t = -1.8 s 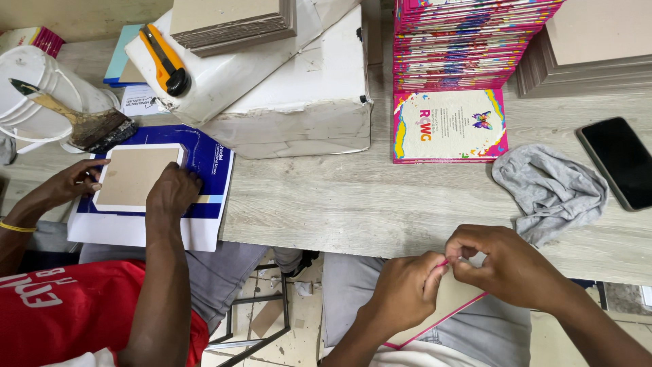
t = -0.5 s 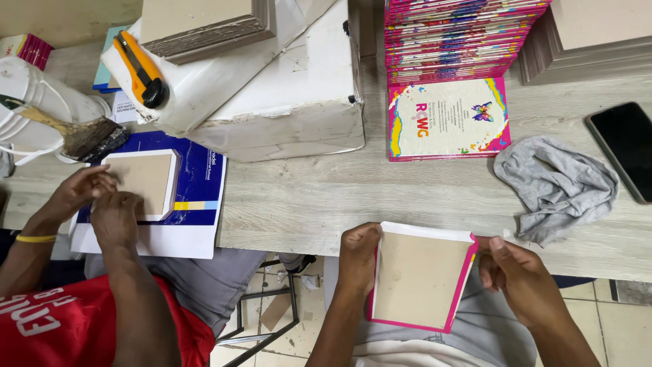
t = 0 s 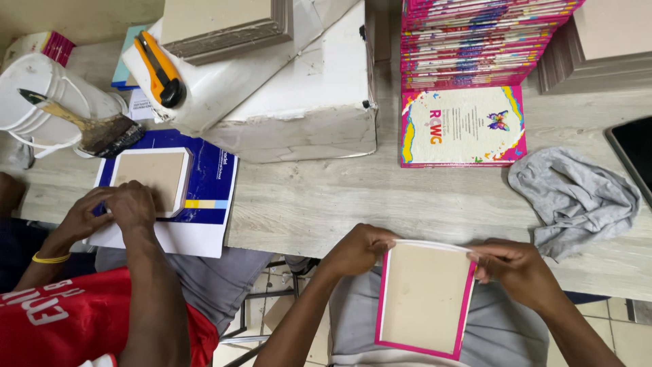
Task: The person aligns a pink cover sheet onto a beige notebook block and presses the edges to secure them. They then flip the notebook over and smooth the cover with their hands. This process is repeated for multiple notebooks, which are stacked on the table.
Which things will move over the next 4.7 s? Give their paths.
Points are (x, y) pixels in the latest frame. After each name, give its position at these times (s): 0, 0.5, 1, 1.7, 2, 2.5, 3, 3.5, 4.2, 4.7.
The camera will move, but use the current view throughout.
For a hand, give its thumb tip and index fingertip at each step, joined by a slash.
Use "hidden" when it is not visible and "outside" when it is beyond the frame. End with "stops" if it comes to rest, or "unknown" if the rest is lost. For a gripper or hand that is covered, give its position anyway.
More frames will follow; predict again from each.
pink-edged beige cover board: (425, 298) (436, 239) (437, 234) (410, 247) (405, 246) (405, 243) (406, 249) (408, 251) (428, 222) (430, 224)
grey cloth rag: (575, 199) (575, 199) (575, 199) (533, 183) (502, 176) (500, 186) (537, 205) (606, 178) stops
left hand: (394, 237)/(383, 242) (431, 208)/(425, 181) (431, 214)/(451, 180) (426, 234)/(445, 221) (427, 230)/(435, 225) (416, 232)/(436, 222) (411, 242)/(425, 224) (367, 268)/(379, 266) (368, 234)/(354, 208) (450, 223)/(446, 222)
right hand: (474, 252)/(465, 252) (455, 220)/(474, 196) (446, 215)/(469, 187) (486, 222)/(476, 208) (452, 225)/(450, 220) (449, 213)/(444, 214) (516, 264)/(503, 252) (505, 210)/(503, 196) (476, 211)/(475, 212) (484, 218)/(477, 211)

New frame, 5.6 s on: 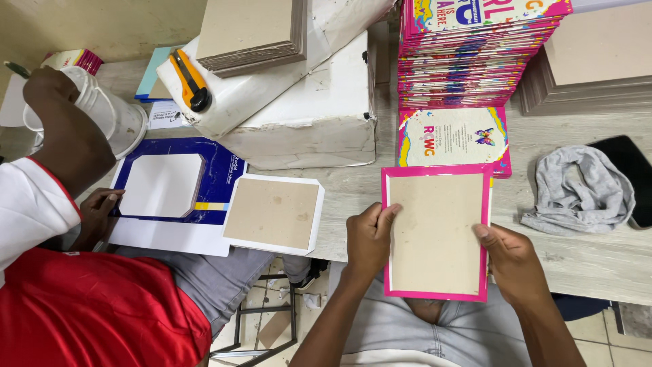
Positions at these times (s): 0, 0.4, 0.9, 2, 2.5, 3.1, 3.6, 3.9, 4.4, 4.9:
pink-edged beige cover board: (436, 232) (408, 213) (432, 211) (458, 150) (449, 141) stops
beige cover board with white and pink flaps: (273, 213) (273, 213) (273, 213) (276, 212) (276, 231) (412, 242) (434, 257) (428, 238) (421, 246) (421, 239)
grey cloth rag: (582, 190) (582, 190) (582, 190) (582, 190) (582, 190) (582, 190) (582, 190) (582, 190) (580, 190) (546, 195)
left hand: (395, 205)/(377, 230) (364, 202)/(357, 230) (411, 263)/(413, 278) (275, 235)/(268, 245) (280, 256)/(269, 252) (365, 268)/(366, 252) (396, 224)/(404, 207) (393, 204)/(399, 192) (438, 236)/(454, 216) (436, 234)/(442, 226)
right hand: (478, 226)/(482, 250) (463, 262)/(478, 292) (481, 256)/(484, 292) (416, 166)/(396, 173) (406, 159)/(393, 180) (446, 229)/(446, 226) (467, 241)/(456, 217) (471, 228)/(474, 207) (517, 231)/(527, 209) (486, 232)/(477, 238)

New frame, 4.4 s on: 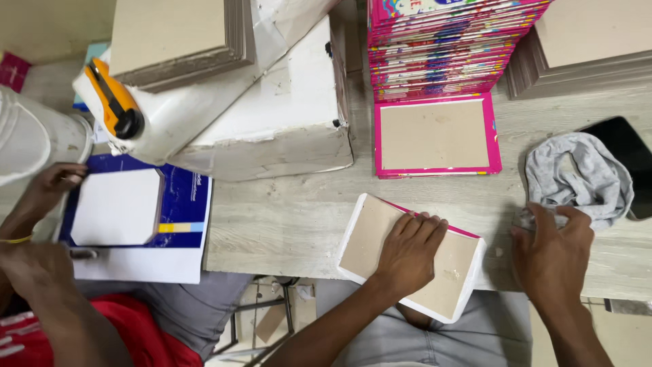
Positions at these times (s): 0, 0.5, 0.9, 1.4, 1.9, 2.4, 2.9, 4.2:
beige cover board with white and pink flaps: (411, 257) (406, 243) (405, 253) (402, 255) (394, 247) (402, 254) (412, 265) (430, 276)
grey cloth rag: (577, 179) (539, 186) (530, 195) (529, 200) (480, 199) (447, 194) (550, 214) (582, 198)
left hand: (428, 244)/(444, 222) (426, 243)/(432, 234) (428, 250)/(430, 212) (435, 259)/(413, 219) (429, 250)/(400, 207) (426, 247)/(399, 231) (424, 248)/(393, 226) (399, 245)/(416, 239)
right hand: (512, 230)/(522, 206) (479, 232)/(469, 239) (467, 237)/(465, 249) (484, 266)/(463, 253) (437, 235)/(418, 231) (382, 212)/(383, 209) (501, 266)/(485, 264) (448, 256)/(440, 217)

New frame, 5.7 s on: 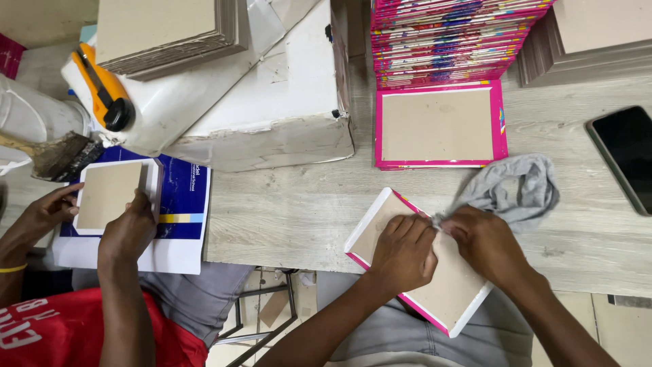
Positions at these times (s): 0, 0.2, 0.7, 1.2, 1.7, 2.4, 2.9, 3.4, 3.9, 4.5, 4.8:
beige cover board with white and pink flaps: (421, 262) (420, 259) (422, 259) (422, 262) (422, 262) (420, 257) (421, 258) (433, 264) (434, 266) (468, 296) (492, 316)
grey cloth rag: (509, 192) (526, 198) (541, 209) (534, 199) (540, 214) (484, 185) (498, 191) (598, 196) (590, 220) stops
left hand: (429, 246)/(434, 232) (424, 247)/(427, 239) (433, 241)/(442, 217) (473, 272)/(471, 244) (464, 264)/(453, 223) (434, 239)/(413, 218) (423, 234)/(411, 224) (361, 243)/(369, 250) (405, 286)/(394, 305) (406, 323)/(415, 295) (426, 276)/(427, 281)
right hand: (454, 231)/(445, 231) (482, 253)/(467, 251) (505, 271)/(491, 266) (483, 252)/(474, 241) (489, 259)/(466, 250) (429, 215)/(415, 211) (453, 234)/(432, 229) (524, 234)/(535, 224) (423, 204)/(423, 222) (442, 254)/(435, 258) (439, 277)/(433, 278)

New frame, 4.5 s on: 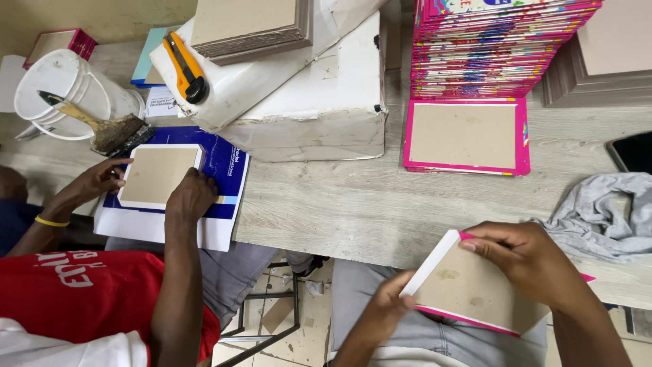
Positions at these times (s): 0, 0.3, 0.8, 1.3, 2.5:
beige cover board with white and pink flaps: (487, 285) (510, 304) (524, 313) (535, 317) (463, 293)
left hand: (425, 305)/(434, 285) (449, 259)/(449, 265) (450, 262)/(460, 261) (470, 273)/(465, 278) (453, 268)/(460, 268)
right hand: (464, 244)/(456, 249) (459, 267)/(453, 270) (464, 266)/(460, 274) (479, 282)/(471, 286) (485, 284)/(474, 256)

